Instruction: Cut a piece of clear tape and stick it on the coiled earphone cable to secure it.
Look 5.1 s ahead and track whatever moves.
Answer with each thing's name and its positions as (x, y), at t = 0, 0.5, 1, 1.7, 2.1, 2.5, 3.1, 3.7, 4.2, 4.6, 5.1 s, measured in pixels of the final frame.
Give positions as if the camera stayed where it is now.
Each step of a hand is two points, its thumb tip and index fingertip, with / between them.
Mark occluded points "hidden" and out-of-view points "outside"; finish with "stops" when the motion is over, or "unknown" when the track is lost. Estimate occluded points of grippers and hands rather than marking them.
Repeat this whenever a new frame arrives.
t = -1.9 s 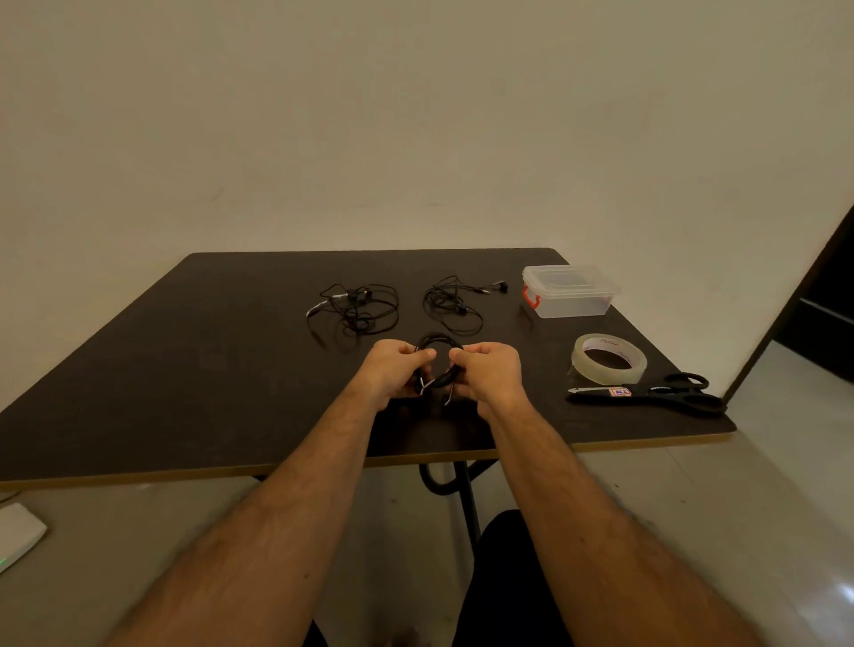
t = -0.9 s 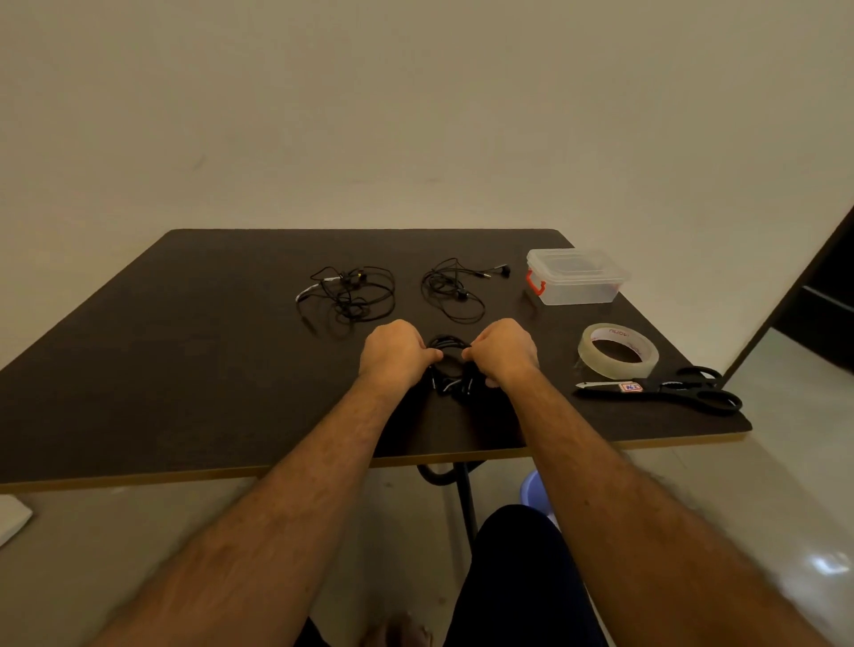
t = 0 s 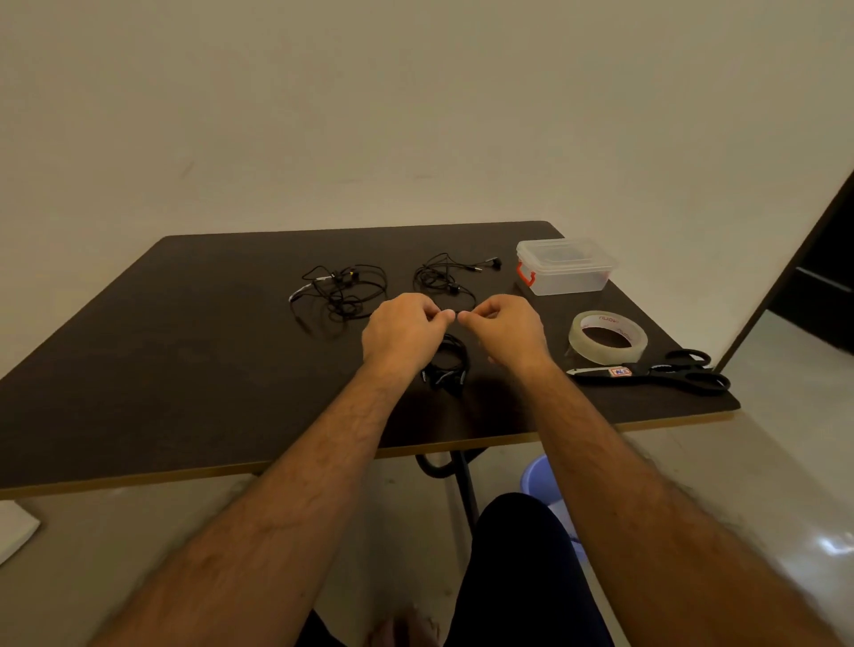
black scissors: (654, 374) (654, 374) (655, 369) (694, 324) (606, 317) (604, 322) (608, 312) (676, 358) (665, 422) (649, 403) (647, 401)
left hand: (449, 305)/(441, 314) (544, 335)/(535, 331) (583, 346)/(572, 341) (577, 345)/(575, 344) (573, 342)/(571, 340) (565, 339)/(564, 341) (548, 349)/(547, 356) (559, 360)/(557, 365) (565, 351)/(565, 356) (565, 350)/(566, 356) (556, 354)/(554, 360)
right hand: (460, 309)/(469, 316) (627, 323)/(614, 316) (694, 373)/(668, 355) (701, 372)/(685, 330) (627, 349)/(621, 306) (623, 355)/(623, 326) (603, 334)/(623, 329) (659, 352)/(641, 368) (663, 408)/(613, 442) (636, 386)/(596, 416) (629, 389)/(600, 412)

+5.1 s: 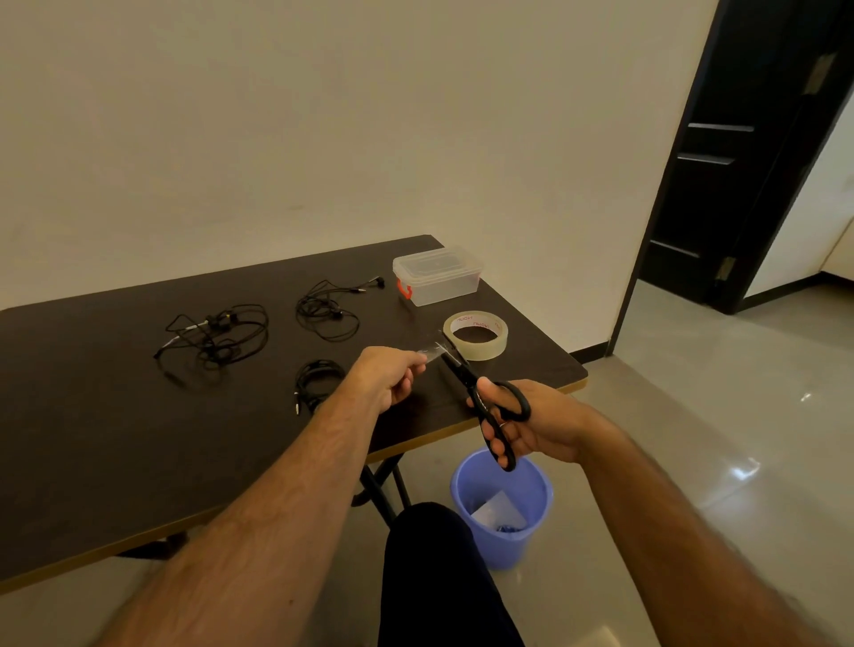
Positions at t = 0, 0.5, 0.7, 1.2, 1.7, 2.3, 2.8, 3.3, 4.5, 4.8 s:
coiled black earphone cable: (318, 383) (318, 383) (318, 383) (318, 383) (318, 383) (318, 383) (318, 383) (318, 383) (333, 396) (333, 395)
black scissors: (478, 391) (480, 378) (482, 372) (485, 367) (489, 365) (489, 374) stops
piece of clear tape: (431, 352) (426, 352) (423, 353) (413, 350) (412, 342) (405, 336) (358, 336) (316, 351) (349, 385) (348, 384)
left hand: (425, 361)/(425, 367) (415, 351)/(416, 357) (413, 350)/(413, 356) (410, 347)/(411, 353) (405, 339)/(410, 342) (404, 331)/(401, 336) (353, 326)/(342, 335) (300, 357)/(303, 357) (344, 382)/(328, 377) (341, 382)/(328, 380)
right hand: (478, 382)/(465, 408) (474, 400)/(483, 391) (483, 400)/(491, 378) (504, 391)/(505, 382) (515, 374)/(518, 355) (461, 344)/(471, 334) (364, 338)/(368, 330) (329, 339)/(337, 352) (353, 373)/(360, 379) (350, 376)/(358, 382)

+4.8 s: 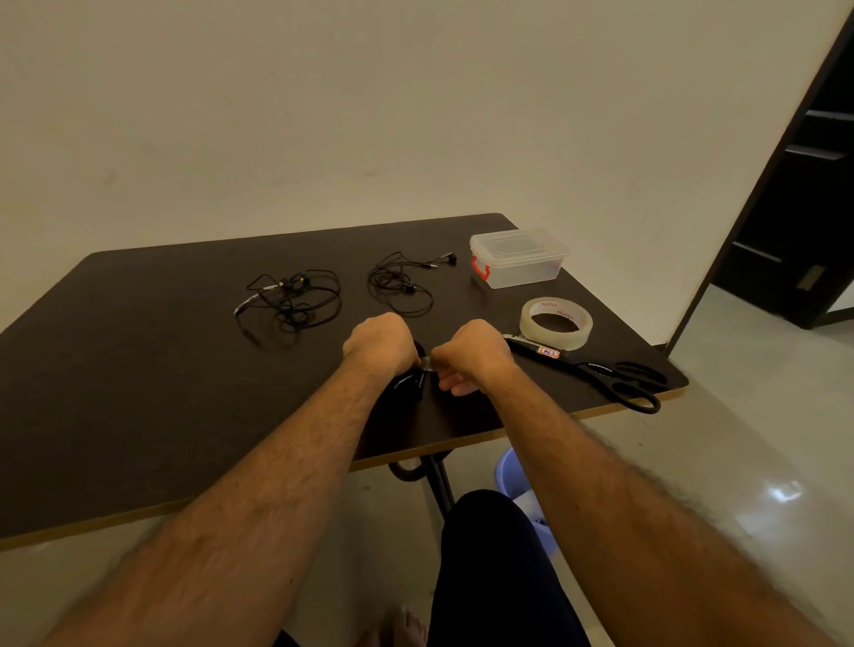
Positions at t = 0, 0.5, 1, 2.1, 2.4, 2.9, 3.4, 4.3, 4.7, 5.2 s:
coiled black earphone cable: (412, 372) (425, 368) (422, 362) (408, 344) (403, 344) (410, 325) (412, 320) (408, 325) (416, 335) (414, 342)
piece of clear tape: (428, 363) (431, 353) (424, 347) (411, 327) (413, 311) (416, 296) (418, 291) (418, 305) (415, 305) (408, 309)
left hand: (419, 360)/(405, 356) (417, 362)/(412, 362) (423, 350)/(414, 351) (404, 334)/(408, 333) (407, 321)/(417, 321) (407, 300)/(418, 295) (404, 293)/(418, 279) (408, 303)/(415, 291) (408, 298)/(417, 291) (402, 304)/(412, 302)
right hand: (431, 355)/(439, 362) (431, 342)/(432, 352) (431, 345)/(428, 349) (421, 323)/(412, 328) (421, 313)/(411, 316) (419, 303)/(405, 309) (419, 296)/(404, 307) (420, 320)/(422, 329) (422, 306)/(408, 290) (409, 304)/(405, 305)

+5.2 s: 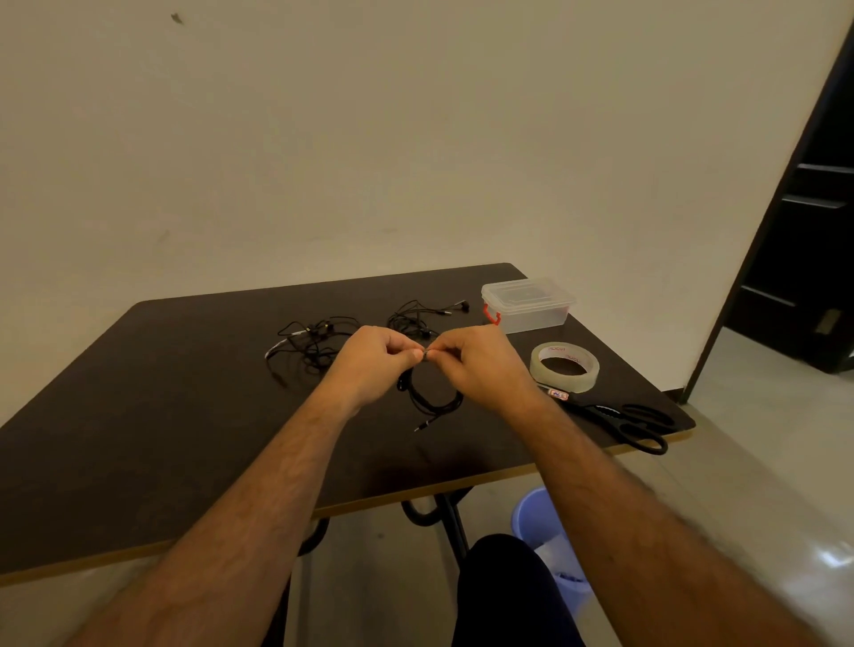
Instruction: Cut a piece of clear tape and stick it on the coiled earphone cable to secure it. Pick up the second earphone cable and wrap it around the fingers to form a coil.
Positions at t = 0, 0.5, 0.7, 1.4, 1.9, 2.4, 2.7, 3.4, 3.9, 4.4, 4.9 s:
coiled black earphone cable: (431, 384) (426, 399) (439, 413) (454, 417) (443, 411) stops
loose black earphone cable: (418, 317) (418, 317) (418, 317) (418, 317) (418, 317) (407, 312) (399, 292) (295, 145) hidden hidden hidden
left hand: (420, 349)/(429, 347) (420, 368)/(424, 368) (439, 383)/(441, 383) (446, 388)/(440, 389) (404, 347)/(403, 330) (402, 331)/(403, 325) (394, 290)/(392, 292) (304, 29)/(297, 48) outside outside (110, 33)/(147, 77)
right hand: (427, 349)/(422, 350) (425, 369)/(422, 379) (440, 381)/(438, 387) (451, 394)/(453, 388) (436, 354)/(441, 344) (416, 335)/(420, 324) (409, 302)/(406, 299) outside/(330, 10) outside outside outside

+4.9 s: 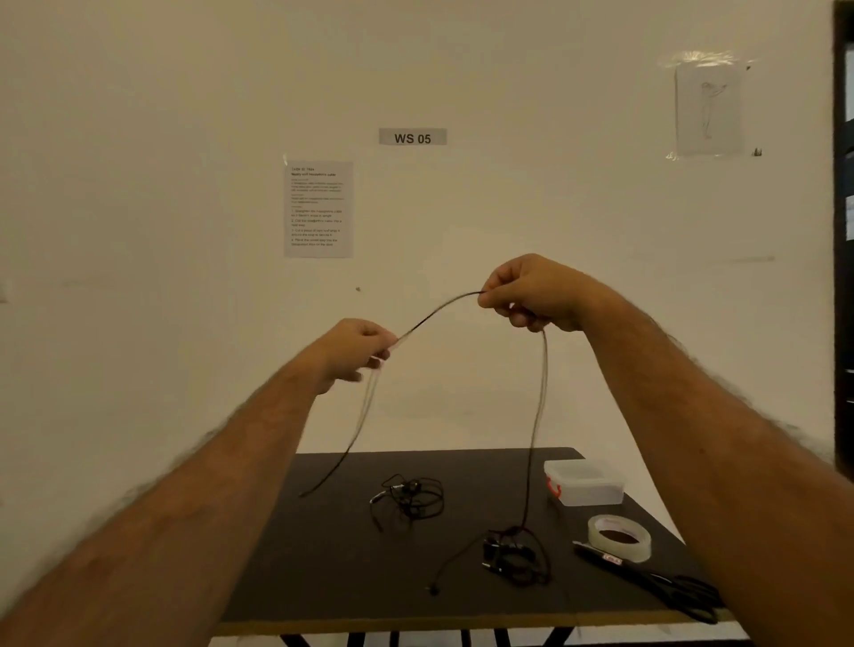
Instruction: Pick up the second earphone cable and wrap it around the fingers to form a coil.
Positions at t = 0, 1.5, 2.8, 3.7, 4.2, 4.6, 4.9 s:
loose black earphone cable: (467, 304) (472, 350) (468, 371) (475, 380) (467, 393) (460, 332) (467, 327)
left hand: (391, 337)/(395, 347) (446, 373)/(447, 383) (436, 407)/(432, 410) (449, 383)/(409, 463) (429, 450)/(398, 477) (427, 412)/(444, 435) (433, 456)/(447, 462)
right hand: (482, 304)/(488, 307) (512, 323)/(526, 327) (515, 338)/(506, 357) (515, 365)/(535, 377) (495, 365)/(536, 379) (505, 321)/(495, 320) (491, 273)/(480, 270)

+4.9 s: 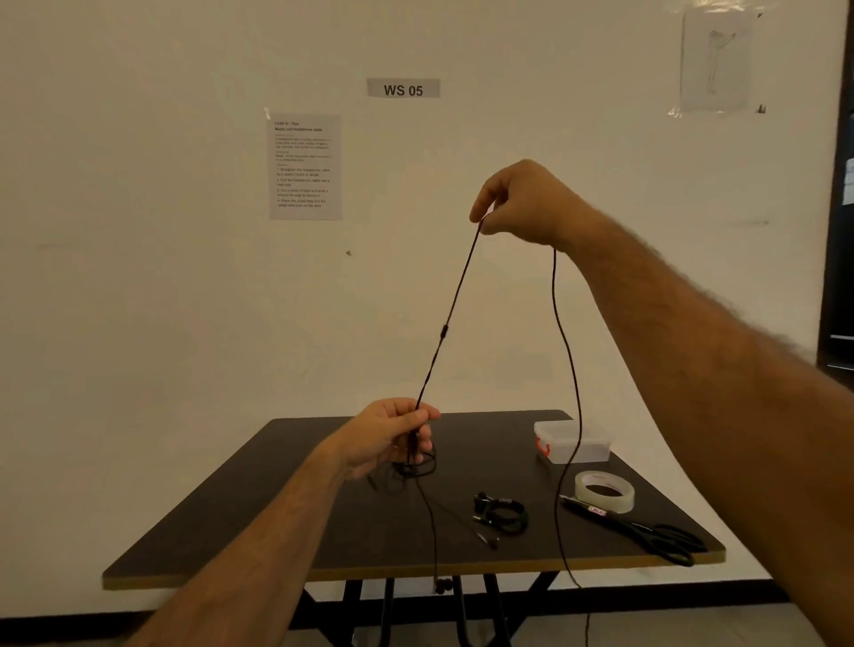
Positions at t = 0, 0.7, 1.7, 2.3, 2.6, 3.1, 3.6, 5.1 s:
loose black earphone cable: (460, 284) (477, 307) (474, 299) (463, 314) (466, 311) (469, 291) (465, 294) (491, 402)
left hand: (425, 414)/(439, 420) (450, 471)/(457, 468) (478, 281)/(479, 316) (462, 305)/(461, 334) (453, 303)/(453, 335) (451, 311)/(444, 342) (455, 322)/(451, 357) (472, 358)/(498, 423)
right hand: (485, 228)/(473, 224) (495, 178)/(486, 178) (472, 311)/(457, 292) (461, 319)/(460, 319) (476, 296)/(468, 280) (484, 283)/(482, 288) (483, 293)/(479, 290) (467, 369)/(466, 377)

